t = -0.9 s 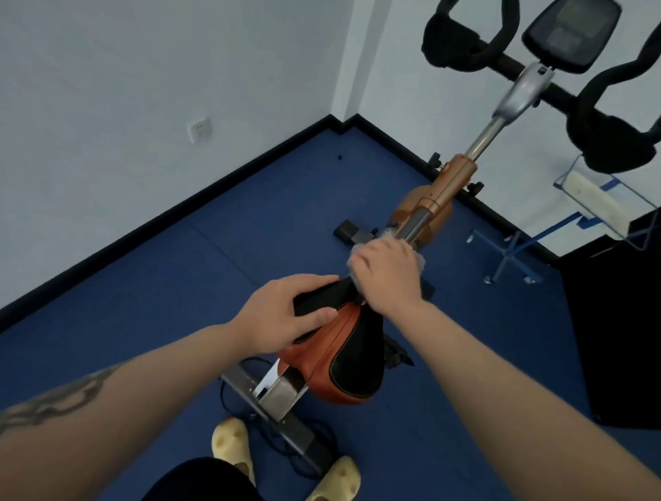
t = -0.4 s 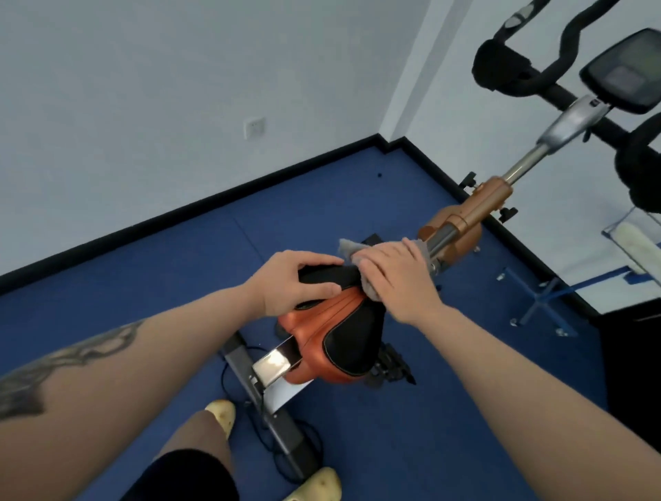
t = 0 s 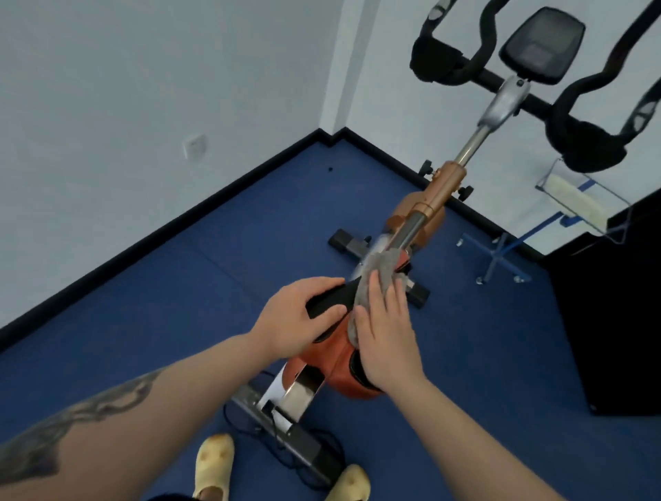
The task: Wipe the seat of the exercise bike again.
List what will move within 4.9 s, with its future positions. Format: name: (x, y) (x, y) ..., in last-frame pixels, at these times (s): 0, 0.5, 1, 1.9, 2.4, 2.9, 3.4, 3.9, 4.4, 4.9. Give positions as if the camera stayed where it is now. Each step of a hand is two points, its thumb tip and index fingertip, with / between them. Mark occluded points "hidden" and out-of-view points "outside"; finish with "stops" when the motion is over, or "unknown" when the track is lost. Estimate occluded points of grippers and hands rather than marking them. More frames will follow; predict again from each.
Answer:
grey cleaning rag: (376, 279) (387, 329) (389, 312) (386, 329) (385, 339) (387, 332) (406, 261) (370, 284) (347, 326) (359, 331)
left hand: (343, 308)/(344, 281) (344, 302)/(348, 276) (338, 303)/(347, 278) (339, 302)/(348, 279) (338, 301)/(346, 279) (336, 301)/(346, 279) (334, 301)/(345, 281) (315, 304)/(312, 281) (318, 313)/(335, 273) (323, 411)/(356, 341)
right hand: (362, 303)/(377, 268) (385, 326)/(406, 307) (361, 324)/(393, 300) (389, 319)/(390, 313) (388, 330)/(401, 313) (363, 334)/(401, 314) (382, 263)/(407, 247) (339, 299)/(327, 272) (315, 362)/(359, 288) (362, 373)/(357, 345)

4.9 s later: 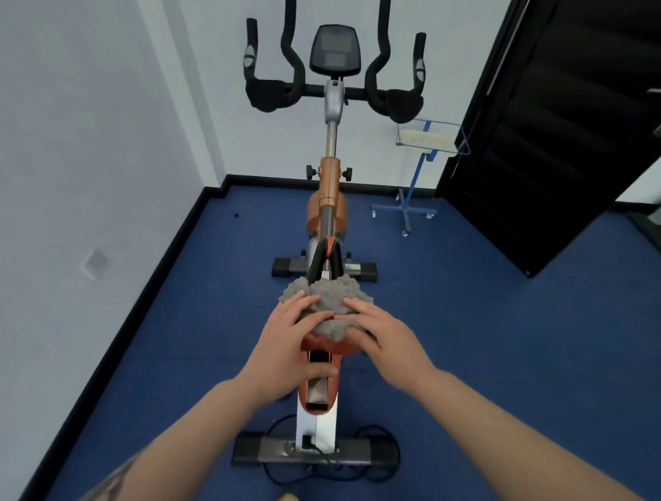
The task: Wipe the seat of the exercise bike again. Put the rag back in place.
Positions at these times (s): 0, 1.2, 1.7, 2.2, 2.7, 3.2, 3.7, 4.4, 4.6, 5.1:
grey cleaning rag: (328, 303) (530, 378) (475, 381) (559, 356) (639, 301) (588, 217) (569, 167) (525, 124) (500, 113) (473, 111)
left hand: (338, 372)/(331, 312) (496, 344)/(495, 361) (502, 348)/(479, 339) (563, 323)/(573, 328) (552, 290)/(556, 293) (532, 205)/(537, 208) (525, 157)/(527, 161) (498, 121)/(498, 125) (474, 109)/(473, 114) (446, 106)/(447, 111)
right hand: (347, 328)/(333, 313) (533, 333)/(543, 338) (502, 377)/(490, 358) (574, 350)/(571, 348) (637, 287)/(639, 290) (589, 205)/(589, 208) (569, 159)/(570, 161) (524, 116)/(524, 119) (499, 107)/(501, 110) (471, 105)/(474, 109)

